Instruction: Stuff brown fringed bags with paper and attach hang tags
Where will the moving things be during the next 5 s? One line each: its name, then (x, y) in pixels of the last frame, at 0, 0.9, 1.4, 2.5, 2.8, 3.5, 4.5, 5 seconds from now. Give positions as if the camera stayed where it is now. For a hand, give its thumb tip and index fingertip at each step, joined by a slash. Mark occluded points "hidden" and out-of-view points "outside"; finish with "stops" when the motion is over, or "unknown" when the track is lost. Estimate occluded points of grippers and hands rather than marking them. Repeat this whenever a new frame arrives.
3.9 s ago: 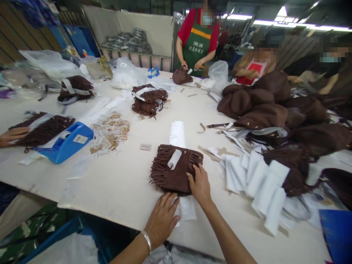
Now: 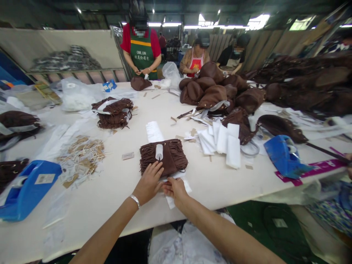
left hand: (161, 180)/(165, 169) (163, 180)/(166, 170) (161, 182)/(165, 172) (146, 178)/(145, 170) (145, 177)/(145, 171) (160, 169)/(163, 164) (169, 172)/(170, 161) (150, 161)/(153, 155)
right hand: (167, 177)/(170, 178) (175, 177)/(175, 175) (172, 175)/(166, 169) (173, 174)/(168, 170) (174, 174)/(169, 169) (175, 174)/(170, 169) (171, 151)/(172, 141) (168, 138)/(170, 141)

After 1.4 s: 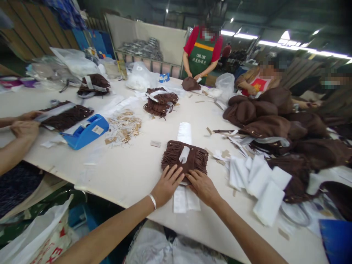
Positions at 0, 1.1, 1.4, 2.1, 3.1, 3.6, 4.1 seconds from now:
left hand: (178, 185)/(185, 177) (164, 172)/(166, 165) (164, 171)/(167, 165) (183, 173)/(188, 170) (187, 179)/(193, 170) (176, 160)/(180, 155) (178, 142)/(179, 144)
right hand: (190, 185)/(186, 175) (190, 184)/(187, 177) (190, 184)/(188, 176) (192, 185)/(189, 177) (197, 160)/(202, 152) (199, 146)/(199, 150) (203, 145)/(202, 150)

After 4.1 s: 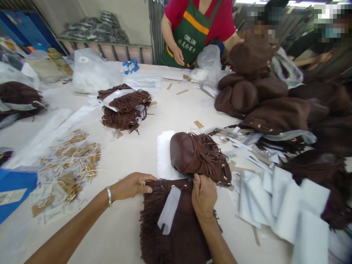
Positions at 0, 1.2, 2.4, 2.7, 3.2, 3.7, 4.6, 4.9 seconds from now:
brown fringed bag: (176, 220) (183, 225) (180, 224) (178, 227) (181, 224) (182, 227) (179, 228) (181, 231)
long white tissue paper strip: (164, 154) (164, 154) (164, 154) (164, 154) (164, 154) (164, 154) (169, 159) (174, 163)
left hand: (154, 188)/(159, 184) (184, 244)/(196, 229) (185, 252)/(193, 230) (184, 253)/(189, 227) (181, 248)/(182, 218) (184, 251)/(185, 218) (185, 259)/(182, 224) (185, 262)/(182, 226)
right hand: (197, 176)/(196, 182) (202, 182)/(202, 181) (175, 221)/(167, 210) (188, 217)/(182, 212) (184, 230)/(177, 212) (183, 182)/(184, 177) (170, 170)/(176, 166) (178, 168)/(182, 160)

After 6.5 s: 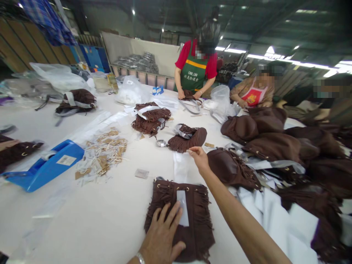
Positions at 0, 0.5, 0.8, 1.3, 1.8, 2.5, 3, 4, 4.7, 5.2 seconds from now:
long white tissue paper strip: (183, 163) (191, 165) (187, 211) (184, 215) (185, 218) (184, 233) (186, 244) (186, 232) (192, 218) (185, 177)
left hand: (179, 242)/(183, 210) (181, 243)/(184, 211) (182, 243)/(183, 213) (180, 243)/(181, 215) (180, 244)/(187, 220) (181, 246)/(187, 220) (178, 246)/(186, 216) (183, 245)/(178, 224) (185, 249)/(183, 216) (185, 167)/(182, 173)
right hand: (191, 150)/(192, 150) (197, 156)/(206, 142) (196, 220)/(189, 217) (187, 247)/(179, 243) (189, 255)/(182, 250) outside outside unknown

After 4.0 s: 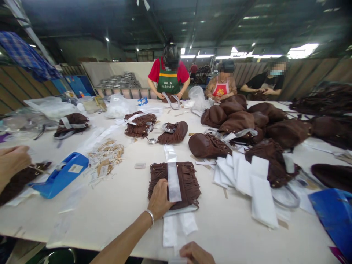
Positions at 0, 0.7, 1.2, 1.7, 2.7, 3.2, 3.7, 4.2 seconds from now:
long white tissue paper strip: (174, 182) (175, 173) (169, 154) (178, 255) (193, 242) (196, 236) (219, 228) hidden
left hand: (176, 198)/(171, 186) (177, 197)/(173, 179) (170, 149)/(169, 154) (168, 169)/(170, 173) (186, 234)/(189, 214) (182, 244)/(182, 252) (180, 251)/(182, 259) (158, 200)/(161, 192)

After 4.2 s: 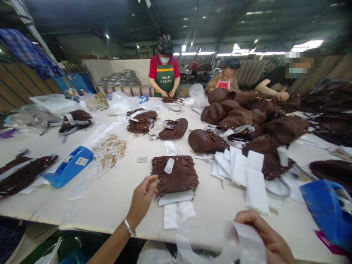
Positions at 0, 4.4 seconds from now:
brown fringed bag: (174, 175) (171, 165)
left hand: (159, 186)/(162, 180) (169, 171)/(163, 169)

